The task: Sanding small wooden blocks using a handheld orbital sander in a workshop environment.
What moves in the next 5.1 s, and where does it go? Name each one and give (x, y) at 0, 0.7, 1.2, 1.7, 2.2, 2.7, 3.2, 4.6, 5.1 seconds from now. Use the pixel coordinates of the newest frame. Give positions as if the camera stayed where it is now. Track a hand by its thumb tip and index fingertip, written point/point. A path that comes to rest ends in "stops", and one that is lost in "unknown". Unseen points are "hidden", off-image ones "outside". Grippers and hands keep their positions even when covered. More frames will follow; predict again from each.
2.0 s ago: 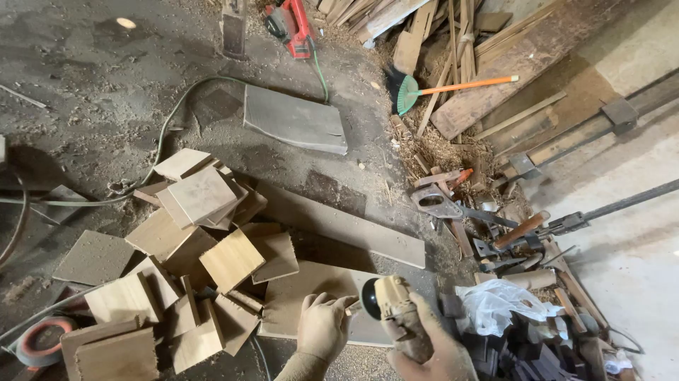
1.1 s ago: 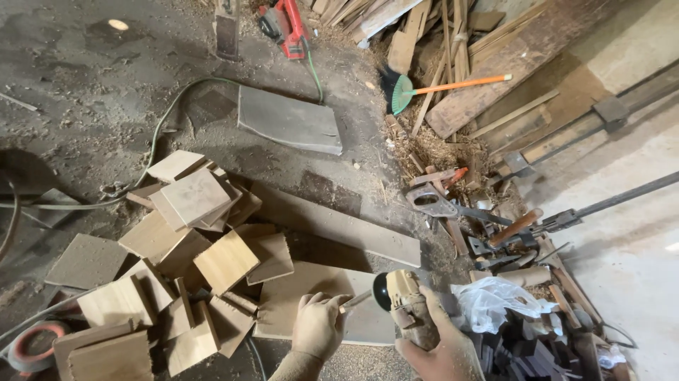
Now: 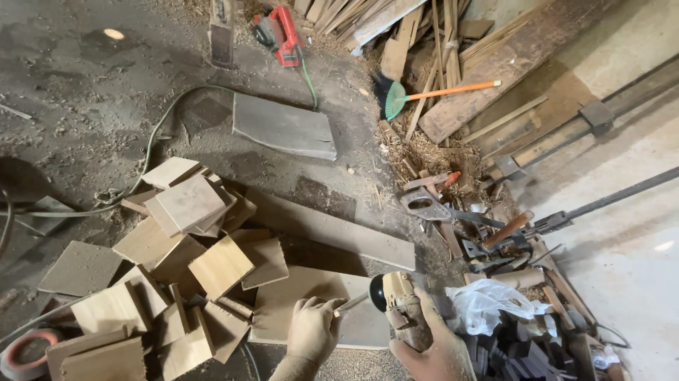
dusty handheld sander with black disc: (403, 307) (413, 307) (463, 323) (429, 322) (391, 328) (391, 332) (429, 321) (402, 321) (380, 326)
small square wooden block: (351, 304) (348, 304) (351, 297) (358, 312) (350, 322) (348, 323) (364, 313) (351, 316) (340, 317)
left hand: (340, 316)/(340, 304) (337, 317)/(338, 309) (354, 310)/(350, 298) (346, 325)/(348, 316) (349, 327)/(348, 315) (346, 327)/(349, 316) (350, 326)/(347, 317) (339, 324)/(343, 315) (338, 322)/(339, 320)
right hand: (399, 350)/(417, 290) (407, 345)/(428, 284) (449, 355)/(477, 308) (420, 367)/(447, 301) (394, 379)/(399, 311) outside/(401, 312) (422, 362)/(442, 304) (397, 364)/(415, 304) (378, 377)/(395, 310)

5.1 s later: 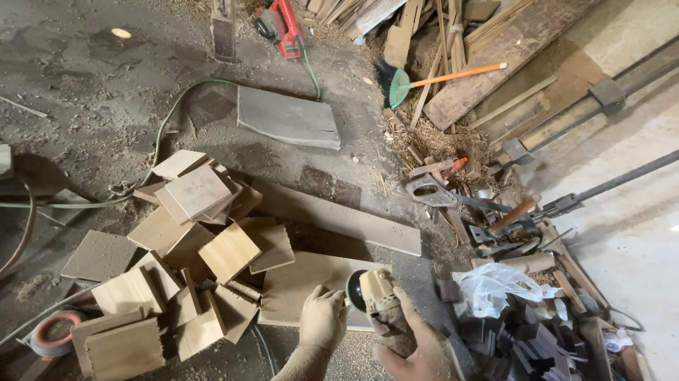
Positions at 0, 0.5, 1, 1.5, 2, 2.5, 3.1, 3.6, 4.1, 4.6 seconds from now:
dusty handheld sander with black disc: (383, 306) (440, 301) (441, 306) (411, 301) (387, 303) (425, 295) (391, 300) (419, 292) (432, 298) (426, 299)
small square wooden block: (347, 302) (364, 296) (365, 292) (360, 295) (349, 299) (367, 292) (352, 299) (366, 291) stops
left hand: (345, 306)/(345, 304) (346, 308)/(346, 300) (354, 298)/(357, 293) (351, 303)/(351, 295) (350, 302)/(349, 298) (350, 302)/(352, 296) (350, 302)/(353, 297) (348, 301)/(351, 295) (350, 307)/(350, 301) (358, 307)/(359, 294)
right hand: (382, 353)/(398, 291) (425, 340)/(458, 282) (432, 346)/(455, 290) (409, 344)/(421, 284) (389, 351)/(399, 285) (416, 333)/(441, 274) (389, 343)/(406, 277) (410, 329)/(433, 274) (424, 338)/(444, 280) (417, 342)/(445, 282)

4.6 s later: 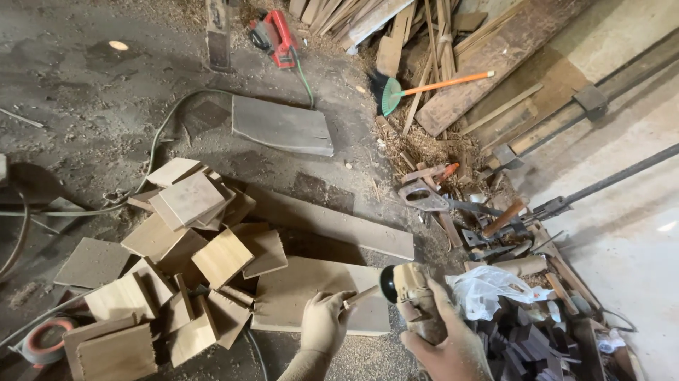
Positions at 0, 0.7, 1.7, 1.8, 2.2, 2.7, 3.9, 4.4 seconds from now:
dusty handheld sander with black disc: (416, 298) (378, 303) (426, 309) (419, 308) (392, 287) (375, 287) (365, 285) (354, 293)
small square wooden block: (361, 297) (343, 307) (349, 294) (341, 290) (339, 289) (337, 286) (336, 285) (330, 285)
left hand: (351, 309)/(352, 296) (349, 304)/(351, 302) (344, 296)/(331, 266) (338, 292)/(322, 257) (333, 312)/(335, 308) (330, 307)/(330, 301) (328, 308)/(327, 307) (325, 311)/(323, 308)
right hand: (407, 340)/(434, 281) (379, 348)/(391, 287) (419, 345)/(436, 293) (412, 346)/(435, 294) (385, 319)/(406, 269) (367, 314)/(389, 266) (357, 309)/(384, 262) (346, 323)/(373, 271)

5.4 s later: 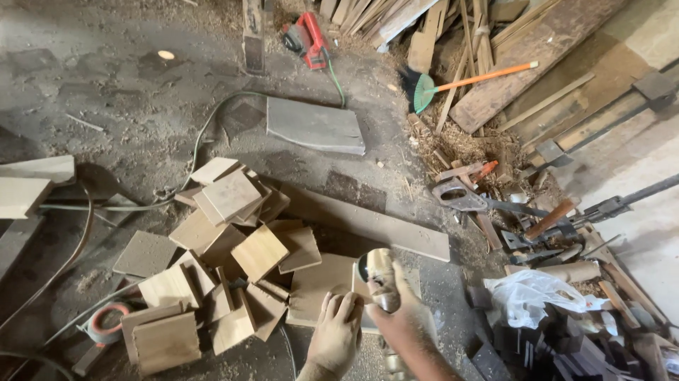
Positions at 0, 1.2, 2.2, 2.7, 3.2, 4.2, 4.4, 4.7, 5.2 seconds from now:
dusty handheld sander with black disc: (381, 280) (458, 300) (415, 289) (397, 280) (405, 289) (478, 309) (498, 318) (500, 323) (453, 307)
small square wooden block: (362, 286) (387, 290) (383, 288) (377, 285) (377, 285) (389, 292) (393, 292) (400, 285) (389, 296)
left hand: (359, 321)/(359, 302) (394, 315)/(372, 282) (396, 350)/(379, 303) (393, 349)/(382, 306) (399, 344)/(382, 306) (388, 313)/(376, 296) (378, 309)/(394, 263) (410, 288)/(407, 301) (394, 352)/(390, 311)
right hand: (375, 304)/(401, 257) (443, 324)/(470, 280) (406, 308)/(436, 273) (391, 306)/(416, 257) (398, 309)/(426, 270) (464, 331)/(496, 286) (483, 342)/(509, 295) (485, 349)/(513, 303) (437, 336)/(466, 277)

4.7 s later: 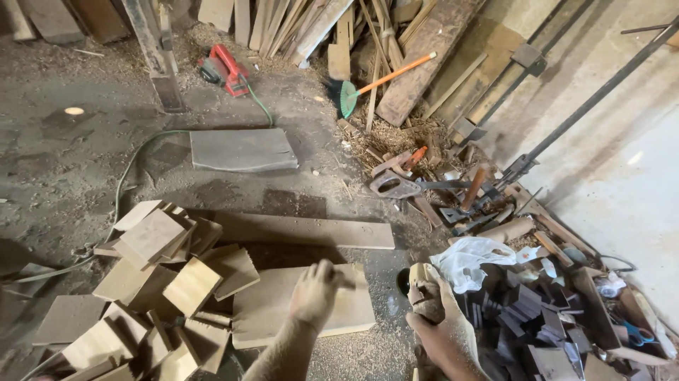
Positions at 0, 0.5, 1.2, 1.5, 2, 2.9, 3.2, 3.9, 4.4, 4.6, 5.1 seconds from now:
dusty handheld sander with black disc: (424, 293) (383, 288) (358, 291) (383, 222) (369, 265) (331, 285) (315, 285) (334, 288) (310, 288) (322, 290) (319, 296)
small square wooden block: (342, 279) (337, 293) (302, 295) (310, 300) (325, 295) (319, 294) (312, 295) (317, 295) (311, 299) stops
left hand: (349, 280)/(350, 293) (350, 345)/(339, 306) (352, 342)/(330, 313) (337, 335)/(312, 322) (333, 325)/(333, 310) (325, 343)/(322, 310) (329, 342)/(323, 318) (324, 348)/(319, 311) (327, 349)/(321, 327) (327, 347)/(324, 319) (326, 347)/(321, 327)
right hand: (413, 320)/(434, 272) (371, 319)/(392, 258) (352, 314)/(374, 273) (372, 247)/(394, 201) (359, 289)/(376, 238) (327, 312)/(348, 263) (315, 313)/(329, 263) (332, 312)/(351, 263) (307, 317)/(321, 265) (319, 315)/(339, 269) (318, 324)/(332, 271)

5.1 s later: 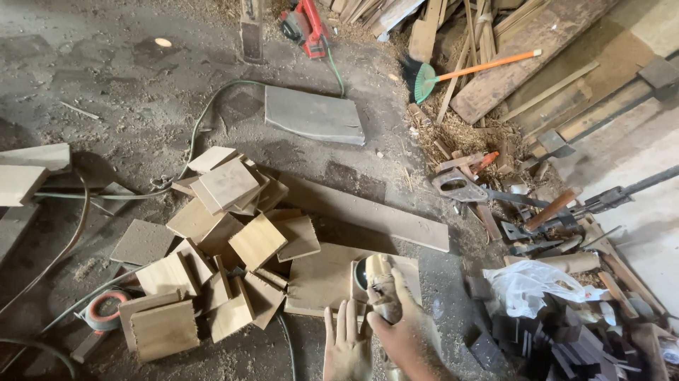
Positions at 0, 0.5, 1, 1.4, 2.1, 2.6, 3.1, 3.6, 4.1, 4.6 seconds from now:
dusty handheld sander with black disc: (381, 288) (378, 278) (420, 287) (464, 293) (449, 292) (428, 294) (416, 290) (409, 282) (411, 284) (419, 287)
small square wooden block: (359, 285) (359, 286) (373, 284) (377, 282) (386, 285) stops
left hand: (368, 336)/(365, 314) (369, 336)/(366, 311) (375, 346)/(371, 302) (363, 300)/(363, 278) (415, 324)/(373, 281) (409, 348)/(390, 300) (407, 347)/(392, 306) (400, 348)/(392, 310) (400, 351)/(396, 310) (403, 353)/(400, 308)
right hand: (378, 316)/(398, 266) (375, 303)/(396, 253) (412, 308)/(440, 265) (450, 317)/(478, 266) (435, 317)/(464, 270) (419, 319)/(443, 278) (407, 315)/(436, 272) (399, 305)/(429, 260) (403, 308)/(433, 267) (410, 310)/(442, 267)

